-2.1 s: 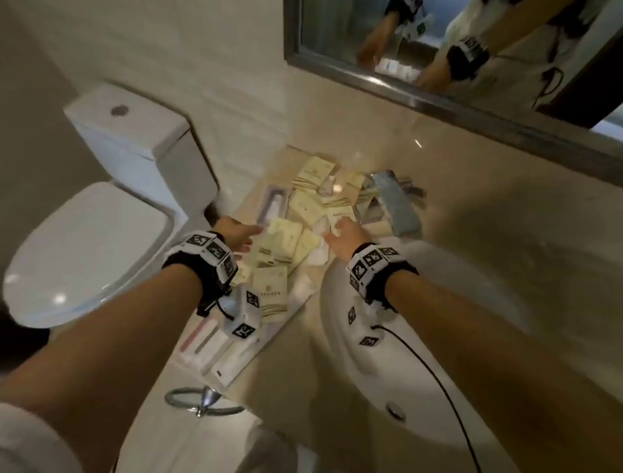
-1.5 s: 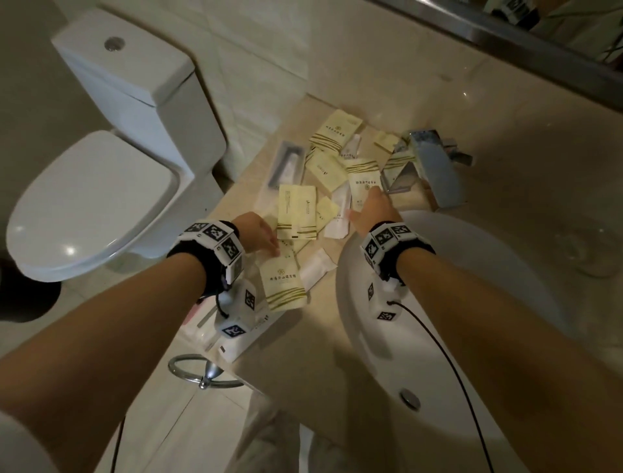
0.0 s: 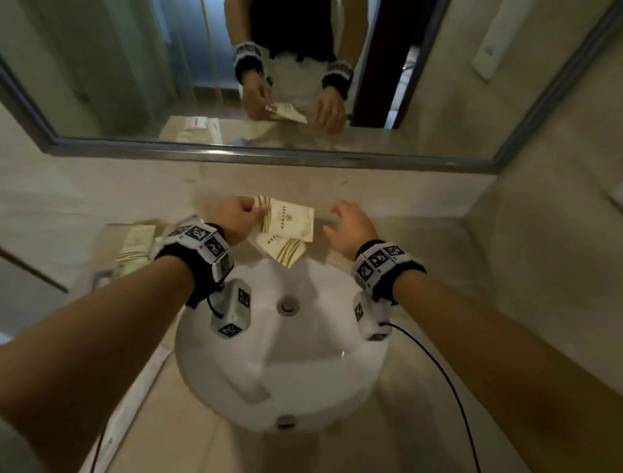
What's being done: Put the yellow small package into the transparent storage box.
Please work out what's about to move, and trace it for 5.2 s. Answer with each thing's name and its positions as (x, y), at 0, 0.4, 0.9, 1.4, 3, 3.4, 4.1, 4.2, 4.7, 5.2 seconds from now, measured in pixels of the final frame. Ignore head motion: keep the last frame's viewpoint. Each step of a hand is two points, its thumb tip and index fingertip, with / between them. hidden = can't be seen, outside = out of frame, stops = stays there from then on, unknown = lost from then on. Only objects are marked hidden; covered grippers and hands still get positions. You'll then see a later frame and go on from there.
small yellow striped packet: (287, 218) (372, 252) (376, 254) (381, 254) (399, 256) (404, 257) (433, 263) (440, 270) (408, 294) (413, 295)
small yellow striped packet: (282, 248) (369, 275) (379, 275) (385, 276) (397, 281) (400, 284) (412, 284) (405, 268) (369, 264) (402, 258)
transparent lidded storage box: hidden (430, 262) (424, 264) (425, 265) hidden (439, 301) stops
left hand: (268, 204)/(269, 216) (358, 236)/(355, 248) (366, 238)/(361, 247) (372, 238)/(366, 249) (388, 238)/(379, 250) (393, 238)/(385, 250) (411, 244)/(398, 258) (397, 240)/(393, 249) (359, 243)/(353, 244) (383, 243)/(387, 238)
right hand: (326, 226)/(330, 211) (462, 271)/(441, 288) (469, 284)/(426, 281) (445, 285)/(423, 275) unknown

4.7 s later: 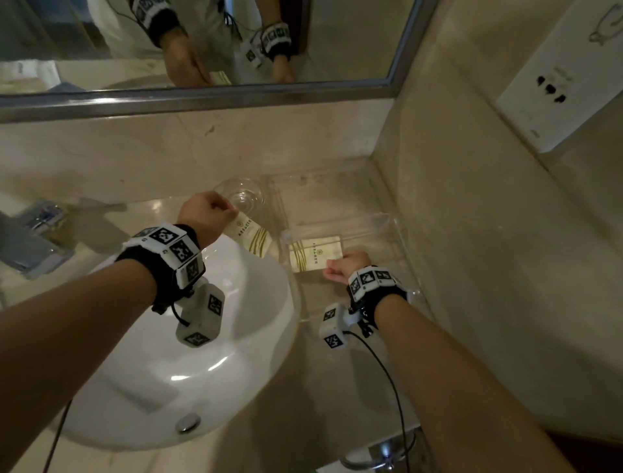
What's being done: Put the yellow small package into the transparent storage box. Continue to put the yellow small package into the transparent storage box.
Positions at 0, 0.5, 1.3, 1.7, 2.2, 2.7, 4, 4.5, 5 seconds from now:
small yellow striped packet: (248, 233) (278, 221) (353, 219) (373, 238) (375, 247) (367, 250) hidden hidden hidden
left hand: (236, 209)/(233, 209) (262, 204)/(261, 198) (318, 235)/(317, 222) (315, 223)/(323, 215) (292, 216)/(298, 215) (269, 210)/(274, 210) outside outside outside
right hand: (328, 267)/(330, 263) (344, 235)/(338, 253) (341, 231)/(339, 220) (377, 247)/(377, 250) (378, 254)/(383, 253) (371, 254)/(370, 256) outside outside outside

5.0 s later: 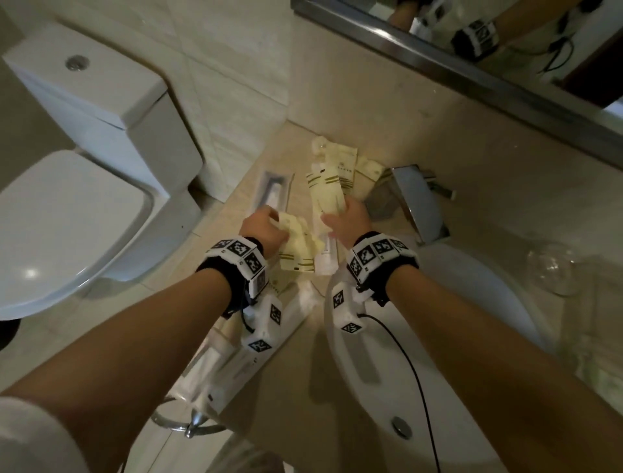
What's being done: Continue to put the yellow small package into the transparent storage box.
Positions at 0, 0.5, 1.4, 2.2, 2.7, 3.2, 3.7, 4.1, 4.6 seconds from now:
small yellow striped packet: (327, 191) (432, 147) outside outside outside outside stops
small yellow striped packet: (296, 243) (350, 180) outside outside (593, 332) outside outside outside outside
left hand: (288, 233)/(278, 219) (343, 143)/(338, 144) outside outside (608, 319)/(600, 308) outside outside outside outside
right hand: (325, 217)/(329, 205) (414, 176)/(440, 181) outside outside (622, 395)/(619, 385) outside outside outside outside

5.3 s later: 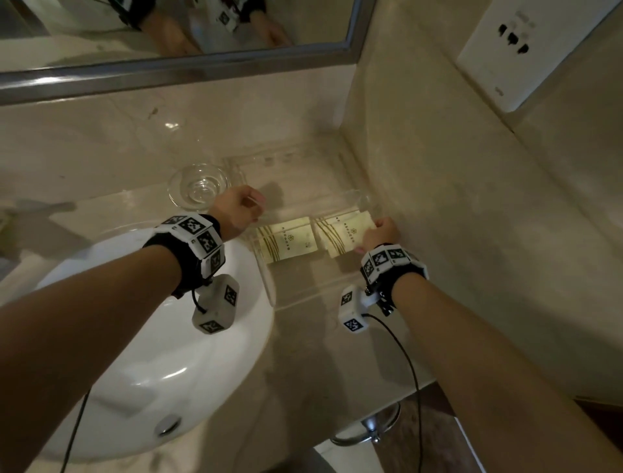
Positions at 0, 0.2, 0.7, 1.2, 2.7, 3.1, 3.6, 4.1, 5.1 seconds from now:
small yellow striped packet: hidden hidden hidden hidden outside outside outside outside (134, 180)
small yellow striped packet: hidden hidden hidden hidden outside outside outside outside (49, 214)
left hand: (258, 206)/(265, 200) (250, 207)/(256, 200) (213, 191)/(222, 184) outside outside outside outside outside (90, 191)/(108, 204)
right hand: (369, 235)/(368, 226) (361, 228)/(365, 222) (362, 204)/(372, 196) (7, 190)/(16, 183) outside outside outside outside (139, 203)/(138, 191)

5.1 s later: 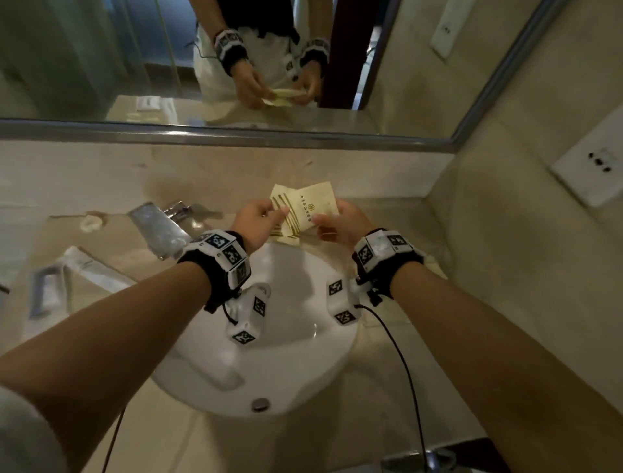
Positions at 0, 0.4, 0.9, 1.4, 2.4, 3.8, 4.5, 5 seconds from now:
small yellow striped packet: (311, 205) (399, 264) (375, 273) stops
small yellow striped packet: (283, 215) (332, 235) (334, 250) (340, 247) (425, 266) hidden hidden hidden
long yellow striped packet: (99, 334) (99, 334) (99, 334) (99, 334) (99, 334) (99, 334) (99, 334) (80, 366)
left hand: (286, 206)/(286, 217) (332, 235)/(337, 238) (331, 252)/(339, 253) (337, 251)/(344, 249) (410, 248)/(399, 232) (333, 220)/(342, 219) (9, 327)/(16, 322) outside
right hand: (310, 220)/(310, 212) (401, 270)/(404, 267) (381, 282)/(392, 282) (389, 267)/(403, 272) (433, 274)/(434, 274) (414, 212)/(405, 235) (98, 286)/(100, 291) (72, 347)/(57, 345)

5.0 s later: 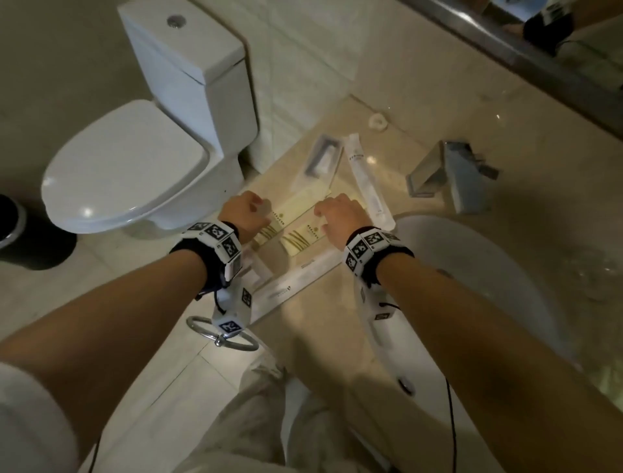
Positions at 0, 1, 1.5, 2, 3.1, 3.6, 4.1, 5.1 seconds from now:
long yellow striped packet: (308, 232) (347, 188) (431, 192) (568, 264) outside outside (621, 435) outside
long yellow striped packet: (289, 211) (309, 199) (377, 200) (459, 229) hidden outside outside outside
left hand: (271, 219)/(260, 204) (300, 187)/(305, 182) (411, 168)/(394, 192) (498, 234)/(497, 240) outside outside outside outside
right hand: (328, 221)/(317, 209) (357, 188)/(352, 181) (447, 188)/(437, 187) (591, 265)/(571, 263) outside outside outside outside

